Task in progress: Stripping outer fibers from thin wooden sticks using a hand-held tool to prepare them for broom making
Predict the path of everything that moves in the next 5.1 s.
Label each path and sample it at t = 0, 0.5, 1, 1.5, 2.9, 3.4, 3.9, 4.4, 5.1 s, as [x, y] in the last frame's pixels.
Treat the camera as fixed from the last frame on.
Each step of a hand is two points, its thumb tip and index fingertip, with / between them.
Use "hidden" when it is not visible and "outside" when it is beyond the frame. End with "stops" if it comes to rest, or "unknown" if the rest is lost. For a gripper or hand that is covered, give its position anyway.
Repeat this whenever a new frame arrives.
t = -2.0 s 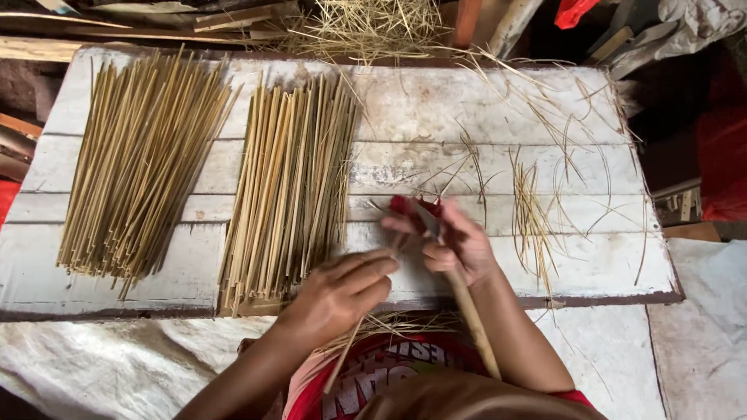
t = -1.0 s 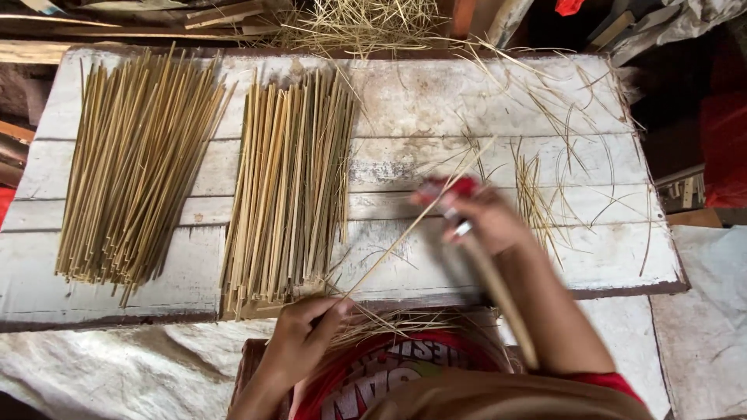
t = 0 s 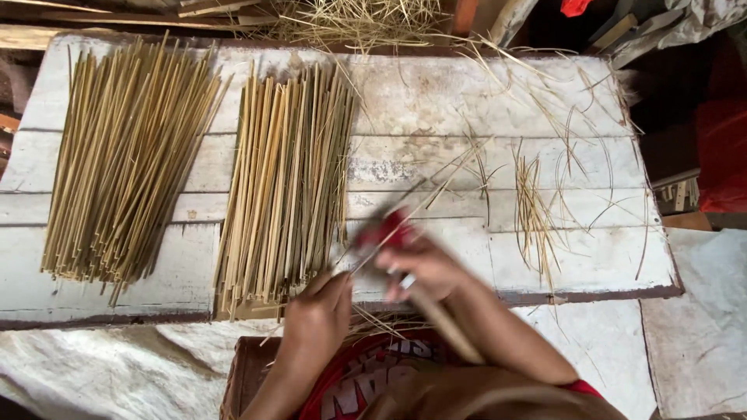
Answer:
knife with long wooden handle: [432, 309] [516, 257] [442, 234] [335, 245] [444, 279] [446, 290] [407, 298] [438, 283] [422, 296]
thin bamboo stick: [383, 241] [335, 270] [179, 275] hidden hidden hidden hidden hidden hidden
thin bamboo stick: hidden hidden hidden hidden [393, 175] [397, 198] [393, 182] [381, 196] [384, 197]
left hand: [348, 284]/[347, 277] [270, 333]/[274, 320] [171, 291]/[174, 279] [135, 241]/[142, 245] [336, 261]/[342, 256] [341, 269]/[344, 262] [343, 266]/[352, 257] [333, 274]/[345, 267] [344, 282]/[351, 263]
right hand: [380, 261]/[362, 246] [497, 171]/[481, 147] [403, 160]/[389, 148] [245, 183]/[233, 176] [397, 197]/[394, 187] [387, 225]/[363, 205] [355, 255]/[341, 247] [379, 217]/[368, 187] [365, 252]/[347, 228]

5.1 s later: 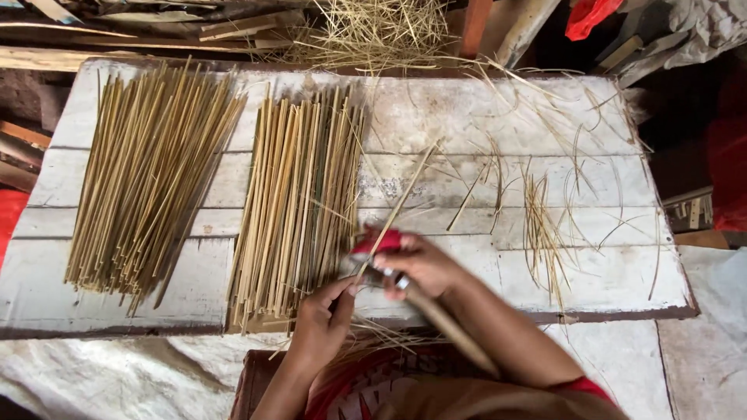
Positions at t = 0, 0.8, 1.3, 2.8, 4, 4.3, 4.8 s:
knife with long wooden handle: [431, 310] [504, 262] [480, 287] [485, 297] [437, 321] [499, 284] [503, 277]
thin bamboo stick: [394, 212] [397, 250] [402, 233] [294, 194] [362, 281] [364, 290] [375, 277]
left hand: [354, 295]/[361, 276] [336, 325]/[349, 313] [346, 309]/[356, 309] [295, 199]/[315, 192] [370, 279]/[371, 268] [359, 300]/[363, 290] [364, 294]/[372, 287]
right hand: [375, 266]/[357, 242] [459, 180]/[446, 178] [412, 216]/[405, 205] [455, 229]/[448, 217] [395, 263]/[389, 268] [461, 196]/[437, 184] [472, 191]/[447, 171]

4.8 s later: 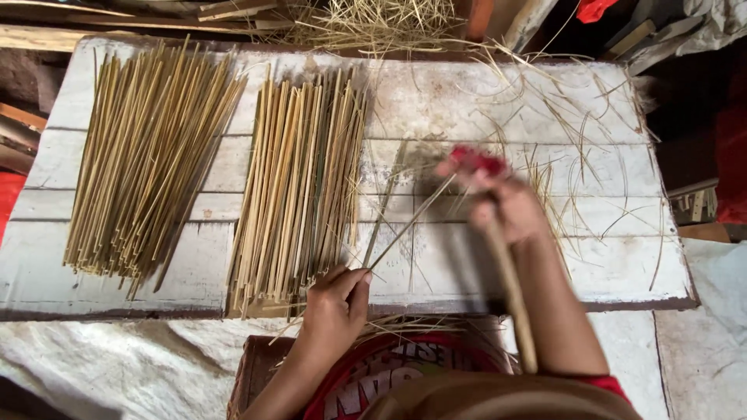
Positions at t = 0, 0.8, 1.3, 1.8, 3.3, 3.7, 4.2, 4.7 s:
knife with long wooden handle: [505, 264] [505, 259] [485, 293] [443, 312] [459, 297] [458, 306] [473, 294] [511, 280]
thin bamboo stick: [376, 262] [368, 282] [372, 277] [378, 275] [346, 292] [343, 298] [363, 288] [407, 253]
left hand: [365, 280]/[372, 273] [369, 291]/[378, 291] [368, 291]/[377, 275] [372, 291]/[383, 279] [380, 273]/[386, 267] [377, 271]/[381, 267] [393, 267]/[397, 267] [365, 291]/[371, 283]
right hand: [476, 176]/[451, 156] [480, 179]/[467, 160] [441, 211]/[422, 194] [405, 265]/[400, 264] [412, 234]/[401, 225] [415, 239]/[418, 265] [441, 227]/[434, 220] [480, 204]/[480, 191]

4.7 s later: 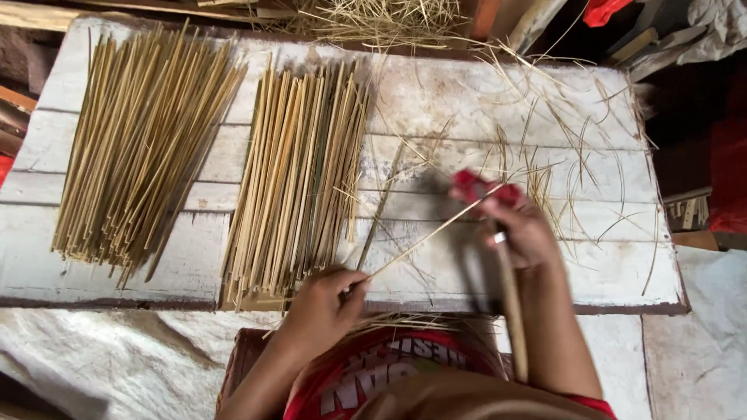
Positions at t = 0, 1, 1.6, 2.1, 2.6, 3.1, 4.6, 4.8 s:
knife with long wooden handle: [510, 282] [493, 255] [346, 244] [476, 227] [500, 308] [441, 326] [484, 291] [531, 258]
thin bamboo stick: [406, 253] [289, 283] [169, 155] hidden hidden hidden hidden hidden
thin greenish bamboo stick: [373, 229] [373, 229] [373, 229] [373, 229] [382, 249] [425, 217] [406, 238] [411, 223]
left hand: [363, 290]/[370, 282] [288, 282]/[299, 278] [178, 192]/[170, 198] [269, 259]/[268, 263] [377, 266]/[382, 259] [369, 277]/[377, 276] [354, 295]/[363, 292] [354, 297]/[360, 289]
right hand: [482, 206]/[482, 193] [464, 179]/[453, 148] [244, 173]/[238, 171] [436, 136]/[419, 110] [486, 234]/[457, 210] [393, 273]/[384, 272] [432, 219]/[418, 198] [522, 164]/[491, 152]

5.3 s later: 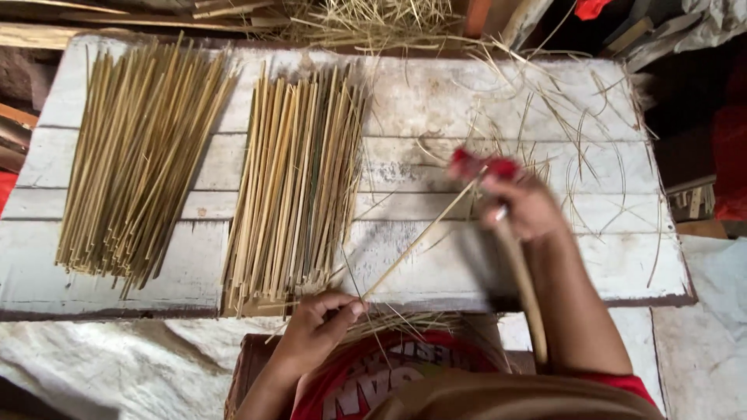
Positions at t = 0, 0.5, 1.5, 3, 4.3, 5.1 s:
knife with long wooden handle: [519, 266] [496, 274] [448, 297] [470, 279] [468, 290] [478, 293]
thin greenish bamboo stick: [416, 241] [413, 231] [364, 271] [370, 248] [361, 283] [310, 231]
left hand: [361, 307]/[370, 310] [359, 296]/[368, 299] [354, 282]/[357, 276] [333, 285]/[332, 279] [378, 277]/[385, 280] [278, 246]/[283, 236]
right hand: [484, 183]/[466, 173] [445, 204]/[430, 187] [398, 242]/[374, 214] [416, 209]/[403, 198] [431, 220]/[420, 210] [483, 189]/[427, 205]

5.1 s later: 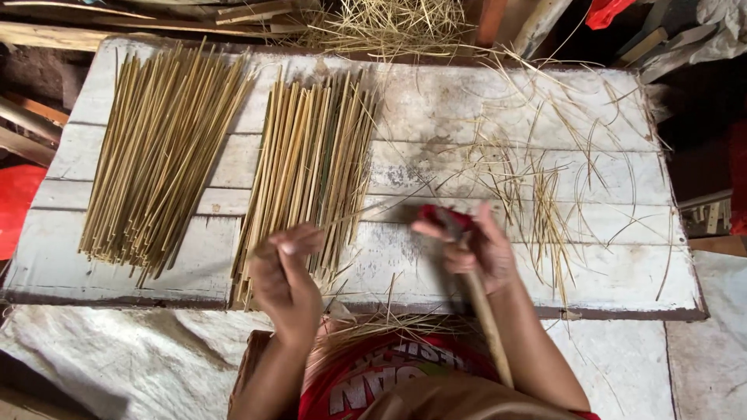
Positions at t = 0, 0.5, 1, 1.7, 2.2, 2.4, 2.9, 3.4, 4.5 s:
knife with long wooden handle: [480, 299] [486, 294] [495, 282] [508, 273] [492, 283] [442, 308] [472, 298] [498, 284] [500, 277]
thin greenish bamboo stick: [317, 231] [391, 241] [402, 254] [389, 277] [379, 272] [373, 281] [378, 282] [386, 275] [364, 275]
left hand: [286, 245]/[292, 235] [319, 282]/[314, 258] [369, 296]/[376, 285] [368, 304]/[375, 302] [362, 299]/[371, 290] [361, 300]/[371, 291] [364, 305]/[373, 304] [366, 296]/[368, 298] [351, 286]/[350, 285]
right hand: [487, 196]/[432, 210] [458, 222]/[444, 208] [461, 204]/[448, 187] [481, 192]/[468, 171] [449, 199]/[442, 182] [402, 262]/[385, 230] [431, 228]/[409, 208] [463, 210]/[445, 205] [477, 199]/[477, 198]

